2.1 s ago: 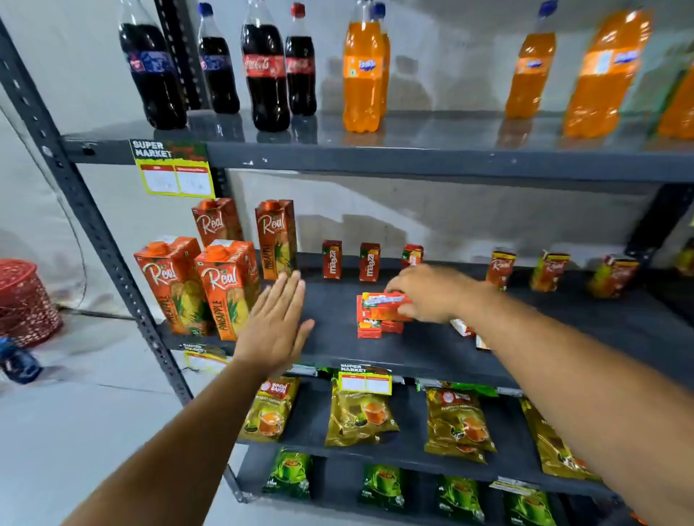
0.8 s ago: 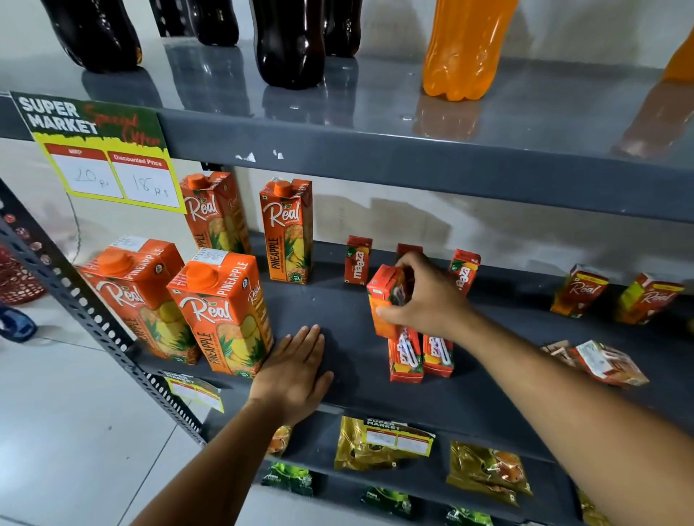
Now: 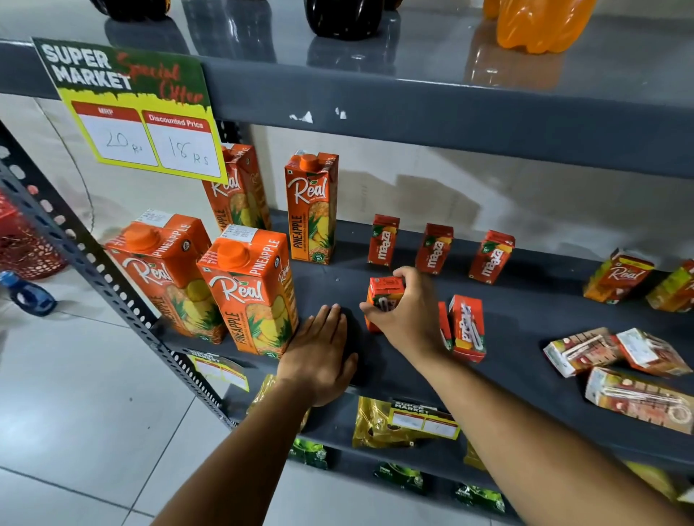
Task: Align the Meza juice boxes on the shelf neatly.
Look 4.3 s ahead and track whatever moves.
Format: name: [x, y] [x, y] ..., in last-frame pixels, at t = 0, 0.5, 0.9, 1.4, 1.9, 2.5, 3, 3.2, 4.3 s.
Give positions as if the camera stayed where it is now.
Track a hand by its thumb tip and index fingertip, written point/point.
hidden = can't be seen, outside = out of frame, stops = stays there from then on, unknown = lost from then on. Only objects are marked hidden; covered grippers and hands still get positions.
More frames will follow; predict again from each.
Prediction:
small red Maaza juice box: [384, 300] [382, 310] stops
right hand: [363, 305]/[394, 273] [356, 280]/[402, 284] [395, 312]/[365, 286] [401, 269]/[369, 236] [410, 354]/[460, 336] [422, 340]/[466, 318] [441, 311]/[439, 302] [449, 308]/[435, 299] [408, 285]/[451, 296]

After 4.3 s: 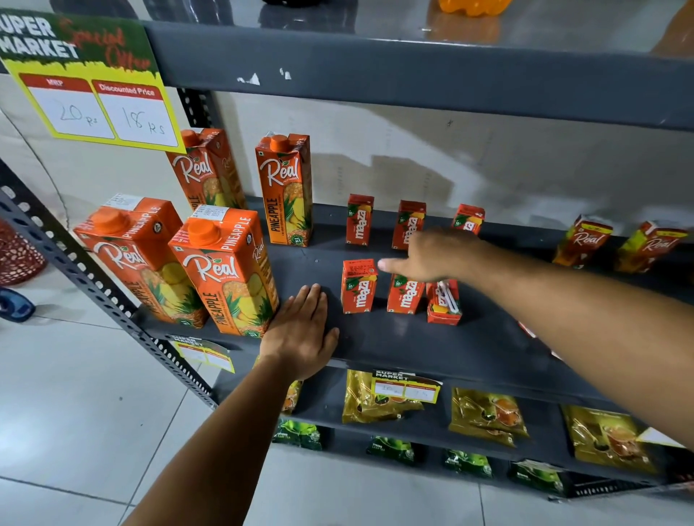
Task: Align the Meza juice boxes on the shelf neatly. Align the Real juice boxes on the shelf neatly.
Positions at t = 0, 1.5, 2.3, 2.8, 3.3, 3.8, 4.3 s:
small red Maaza juice box: [442, 303] [462, 295] [448, 297] [453, 291] stops
small Real juice box: [612, 308] [612, 308] [612, 308] [612, 308] [612, 308] [632, 296] outside
left hand: [336, 326]/[322, 290] [336, 327]/[321, 291] [336, 327]/[321, 289] [338, 333]/[315, 309] [538, 362]/[500, 325] [534, 359]/[498, 323] [533, 358]/[497, 321]
right hand: [382, 258]/[423, 266] [454, 289]/[458, 290] [436, 262]/[470, 274] [583, 299]/[587, 266] [659, 319]/[635, 282] [624, 314]/[617, 272] [668, 299]/outside

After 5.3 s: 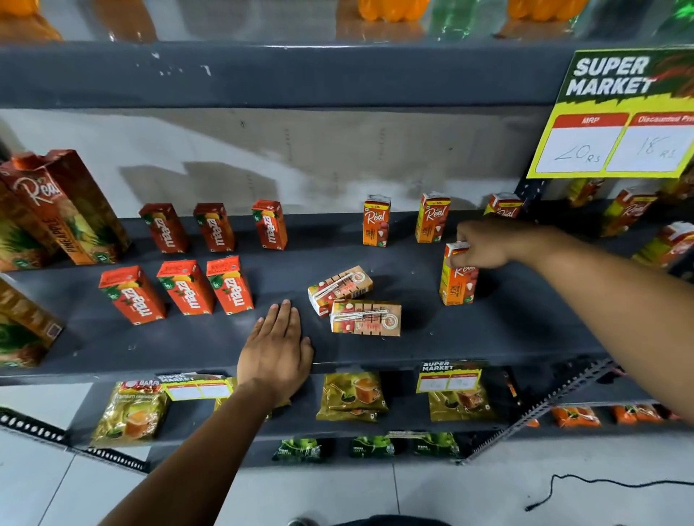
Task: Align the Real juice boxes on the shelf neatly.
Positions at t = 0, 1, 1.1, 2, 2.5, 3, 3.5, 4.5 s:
small Real juice box: [367, 319] [353, 312] [373, 292] [394, 286] [411, 283] [420, 276] stops
small Real juice box: [339, 290] [339, 290] [339, 290] [339, 290] [339, 290] [334, 294] [325, 276] [506, 272]
left hand: [307, 335]/[291, 307] [305, 336]/[291, 307] [305, 336]/[292, 306] [303, 335]/[288, 305] [306, 334]/[292, 304] [306, 336]/[291, 306] [305, 336]/[292, 306] [377, 334]/[357, 303]
right hand: [447, 261]/[465, 252] [357, 327]/[362, 292] [363, 312]/[380, 284] [434, 278]/[379, 273] [395, 270]/[425, 256] [353, 292]/[325, 267] [329, 292]/[326, 264] [483, 288]/[517, 282]

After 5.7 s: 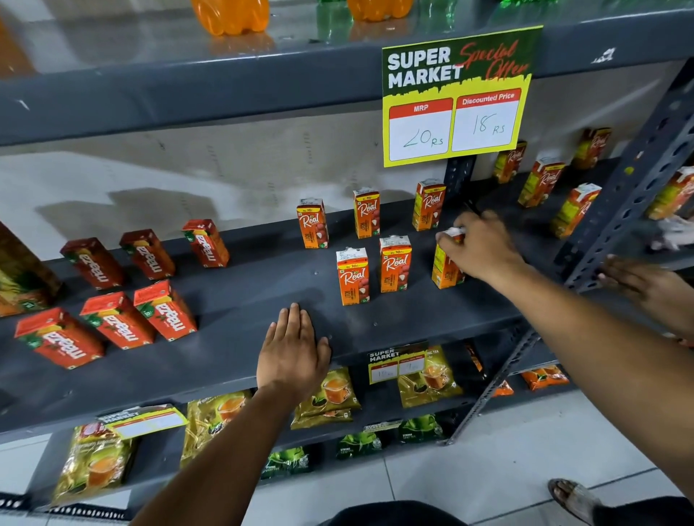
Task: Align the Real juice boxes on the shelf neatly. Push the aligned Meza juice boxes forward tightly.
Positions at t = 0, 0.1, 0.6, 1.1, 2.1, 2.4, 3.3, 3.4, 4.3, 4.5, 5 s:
small red Maaza juice box: [59, 337] [59, 337] [59, 337] [59, 337] [59, 337] [59, 337] [59, 337] [59, 337] [98, 324] stops
small Real juice box: [395, 264] [395, 264] [395, 264] [399, 261] [445, 293] [448, 293] [411, 296] hidden hidden hidden hidden
small Real juice box: [352, 275] [352, 275] [354, 273] [370, 264] [403, 302] [402, 302] [420, 307] stops
small Real juice box: [449, 258] [449, 259] [449, 262] [420, 259] [470, 288] [471, 288] hidden hidden hidden hidden hidden
left hand: [322, 333]/[301, 306] [322, 334]/[301, 307] [348, 258]/[342, 263] [369, 248]/[366, 255] [392, 283]/[397, 282] [389, 286]/[400, 284] outside/[16, 379] outside [60, 301]/[97, 295] [58, 300]/[96, 295] [56, 305]/[93, 298]
right hand: [439, 236]/[456, 227] [437, 239]/[456, 230] [455, 226]/[451, 235] [423, 221]/[413, 238] [487, 260]/[461, 255] [494, 248]/[459, 256] [229, 278]/[218, 289] [194, 262]/[187, 269] [157, 283]/[145, 295] [159, 283]/[142, 295] [163, 282]/[142, 295]

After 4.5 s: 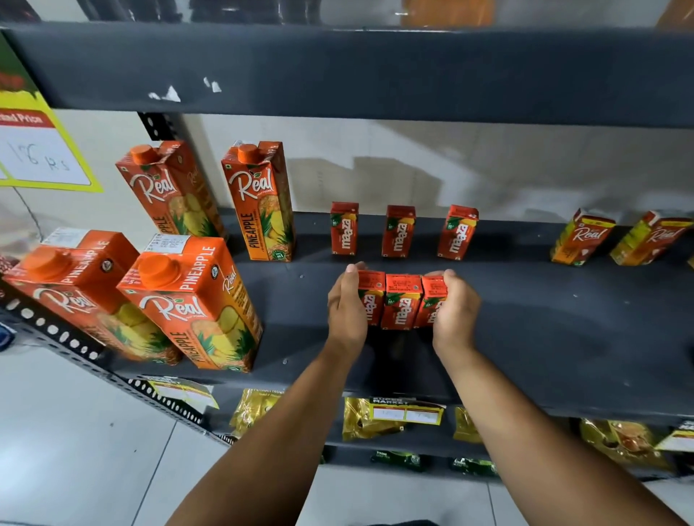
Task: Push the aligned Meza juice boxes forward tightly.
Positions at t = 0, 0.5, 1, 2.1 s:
small red Maaza juice box: [371, 298] [372, 301] [376, 329] [378, 345]
small red Maaza juice box: [401, 302] [402, 303] [409, 333] [412, 350]
small red Maaza juice box: [432, 302] [431, 302] [440, 333] [445, 350]
left hand: [350, 267]/[367, 267] [350, 272]/[369, 270] [354, 299]/[375, 297] [355, 314]/[374, 311]
right hand: [447, 273]/[427, 281] [447, 271]/[429, 282] [458, 304]/[437, 314] [465, 317]/[440, 330]

